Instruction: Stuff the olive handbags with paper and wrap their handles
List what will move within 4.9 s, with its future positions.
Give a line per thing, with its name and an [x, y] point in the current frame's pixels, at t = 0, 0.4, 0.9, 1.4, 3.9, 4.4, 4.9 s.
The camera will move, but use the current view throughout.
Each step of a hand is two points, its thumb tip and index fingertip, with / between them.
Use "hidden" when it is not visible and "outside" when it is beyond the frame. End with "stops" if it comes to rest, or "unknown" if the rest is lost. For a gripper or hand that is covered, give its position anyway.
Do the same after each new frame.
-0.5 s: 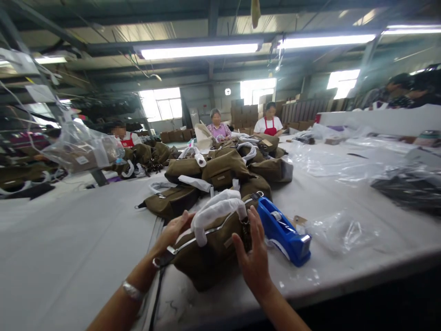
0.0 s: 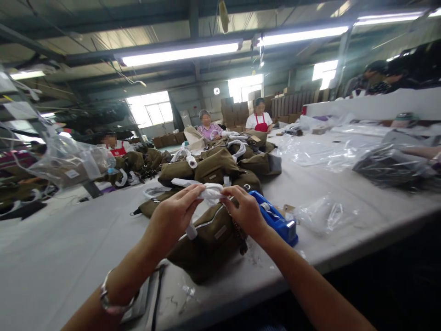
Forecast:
olive handbag with white-wrapped handles: [205, 239] [211, 244] [222, 264] [208, 271] hidden hidden hidden
white serrated handle tie strip: hidden hidden hidden hidden [190, 218] [208, 199] [221, 196]
left hand: [204, 202]/[207, 187] [200, 196]/[201, 191] [200, 218]/[197, 179] [200, 215]/[194, 190] unknown
right hand: [222, 198]/[221, 194] [224, 199]/[223, 206] [224, 209]/[221, 203] [225, 235]/[216, 230] [195, 224]/[195, 222] [208, 186]/[210, 190] [218, 186]/[221, 189]

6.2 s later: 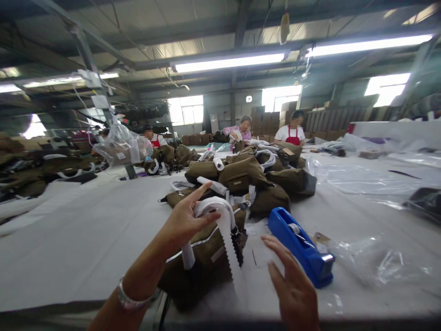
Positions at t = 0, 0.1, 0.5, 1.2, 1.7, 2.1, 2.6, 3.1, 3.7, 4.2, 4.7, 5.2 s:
olive handbag with white-wrapped handles: [202, 257] [204, 258] [204, 261] [199, 269] [203, 268] [204, 269] [202, 269] [201, 262] [215, 247] [208, 249] [217, 244] [202, 256]
white serrated handle tie strip: [231, 250] [229, 235] [222, 237] [218, 223] [217, 205] [212, 212] [214, 211] [215, 225] [222, 198] [217, 236] [219, 236] [224, 245]
left hand: [223, 212]/[211, 184] [224, 213]/[214, 185] [217, 210]/[211, 189] [209, 204]/[211, 203] [211, 200]/[209, 195] [211, 208]/[212, 202] [211, 210]/[206, 193] [184, 193]/[191, 182] [213, 208]/[221, 193] [214, 255]/[229, 262] [204, 245]/[210, 231] [229, 279]/[239, 272]
right hand: [266, 266]/[260, 247] [263, 253]/[259, 231] [220, 235]/[215, 246] [225, 233]/[226, 228] [222, 219]/[219, 222] [218, 211]/[216, 220] [216, 213]/[217, 208] [229, 235]/[217, 230] [287, 248]/[281, 242] [252, 271]/[256, 256] [278, 262]/[273, 254] [261, 241]/[258, 243]

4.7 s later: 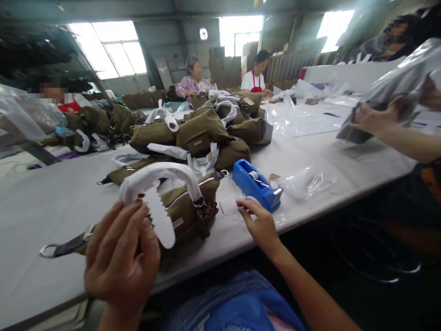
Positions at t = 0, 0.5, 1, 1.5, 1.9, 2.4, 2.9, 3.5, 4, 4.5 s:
olive handbag with white-wrapped handles: [165, 219] [150, 236] [144, 240] [146, 244] [151, 246] [156, 231] [151, 231] stops
white serrated handle tie strip: [158, 213] [168, 222] stops
left hand: [151, 224]/[148, 210] [188, 245]/[199, 236] [207, 240]/[212, 216] [216, 261]/[218, 260] [233, 264]/[238, 257] [217, 248]/[213, 267] [196, 223]/[193, 211] [197, 218]/[193, 207] stops
right hand: [239, 209]/[234, 204] [224, 196]/[221, 199] [218, 238]/[210, 245] [249, 209]/[245, 207] [246, 217]/[240, 219] [225, 255]/[208, 246] [213, 214]/[209, 214] [224, 210]/[216, 207] [227, 202]/[219, 199] [215, 206]/[209, 204]

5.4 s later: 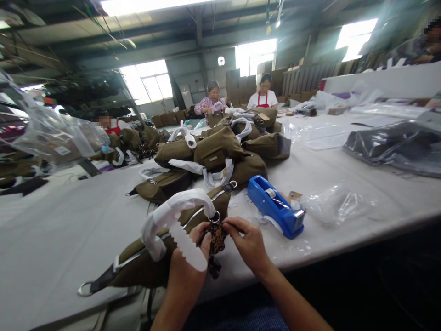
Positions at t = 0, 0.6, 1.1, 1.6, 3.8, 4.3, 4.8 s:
olive handbag with white-wrapped handles: [165, 246] [165, 247] [165, 246] [166, 243] [188, 220] [183, 223] [190, 219]

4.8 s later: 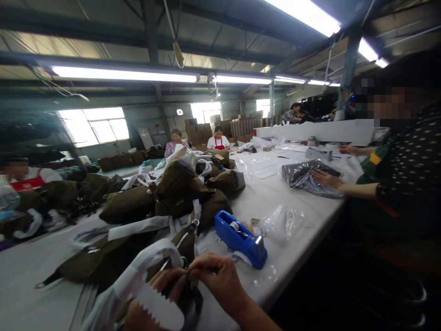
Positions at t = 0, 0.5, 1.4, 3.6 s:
olive handbag with white-wrapped handles: [152, 290] [155, 281] outside [166, 266]
left hand: [182, 280]/[185, 278] [180, 281]/[184, 280] [179, 275]/[174, 266] [177, 231]/[178, 220]
right hand: [189, 275]/[187, 273] [190, 273]/[183, 273] [190, 287]/[198, 262] [197, 238]/[200, 227]

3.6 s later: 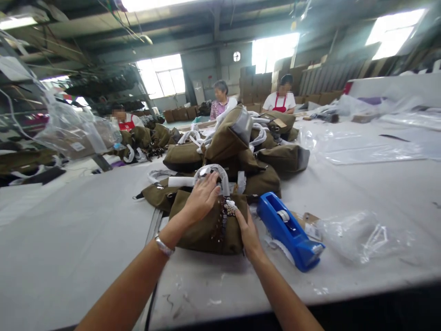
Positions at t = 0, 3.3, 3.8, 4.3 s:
olive handbag with white-wrapped handles: [207, 221] hidden [199, 262] [189, 243]

